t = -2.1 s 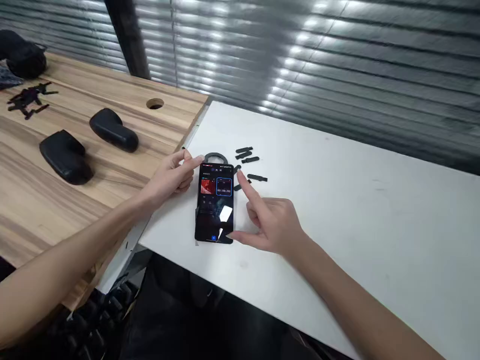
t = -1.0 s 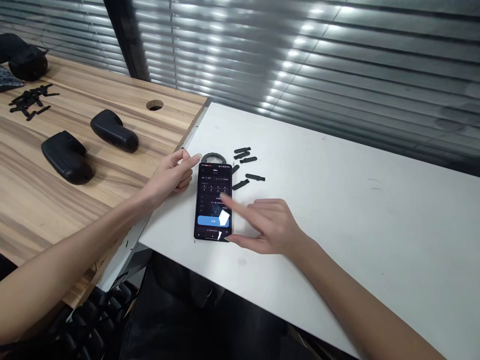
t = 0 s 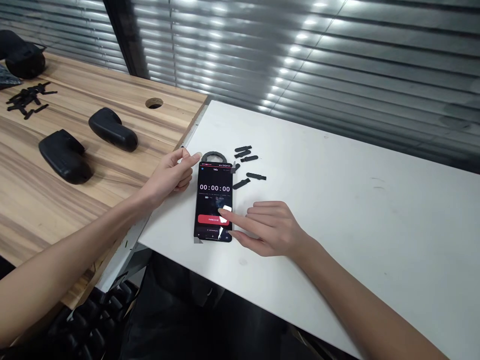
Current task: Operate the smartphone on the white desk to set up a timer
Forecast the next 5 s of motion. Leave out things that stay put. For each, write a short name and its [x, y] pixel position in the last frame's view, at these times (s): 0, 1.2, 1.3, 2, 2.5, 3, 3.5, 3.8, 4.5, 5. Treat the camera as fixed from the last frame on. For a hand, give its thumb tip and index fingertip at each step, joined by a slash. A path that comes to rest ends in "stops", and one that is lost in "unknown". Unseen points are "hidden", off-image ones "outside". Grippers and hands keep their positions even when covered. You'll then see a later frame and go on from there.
right hand: [232, 222]/[216, 208] [232, 219]/[217, 209] [232, 220]/[217, 210] [229, 227]/[218, 212] [228, 226]/[222, 215] [237, 213]/[257, 235] [235, 218]/[259, 238] [232, 220]/[261, 240] stops

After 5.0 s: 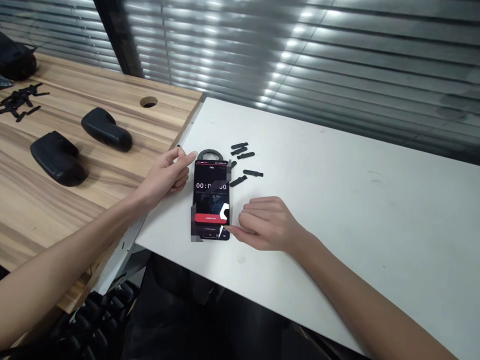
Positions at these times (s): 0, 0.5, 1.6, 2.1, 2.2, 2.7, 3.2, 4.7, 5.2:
black smartphone: [211, 200] [211, 200] [211, 200] [211, 200] [211, 200] [211, 200] [211, 200] [211, 200] [210, 187]

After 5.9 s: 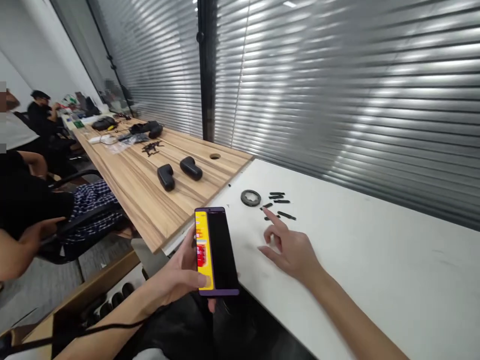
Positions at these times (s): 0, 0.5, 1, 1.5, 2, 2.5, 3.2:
black smartphone: [216, 251] [210, 265] [201, 260] [203, 264] [205, 270] [200, 274] [223, 276]
left hand: [211, 280]/[206, 214] [208, 332]/[212, 238] [206, 315]/[196, 234] [210, 297]/[200, 239] [209, 305]/[202, 243] [214, 302]/[198, 252] [212, 270]/[220, 254]
right hand: [260, 239]/[261, 205] [257, 236]/[256, 208] [267, 225]/[263, 217] [266, 225]/[262, 220] [264, 226]/[261, 223] [264, 227]/[258, 222] [228, 246]/[222, 233]

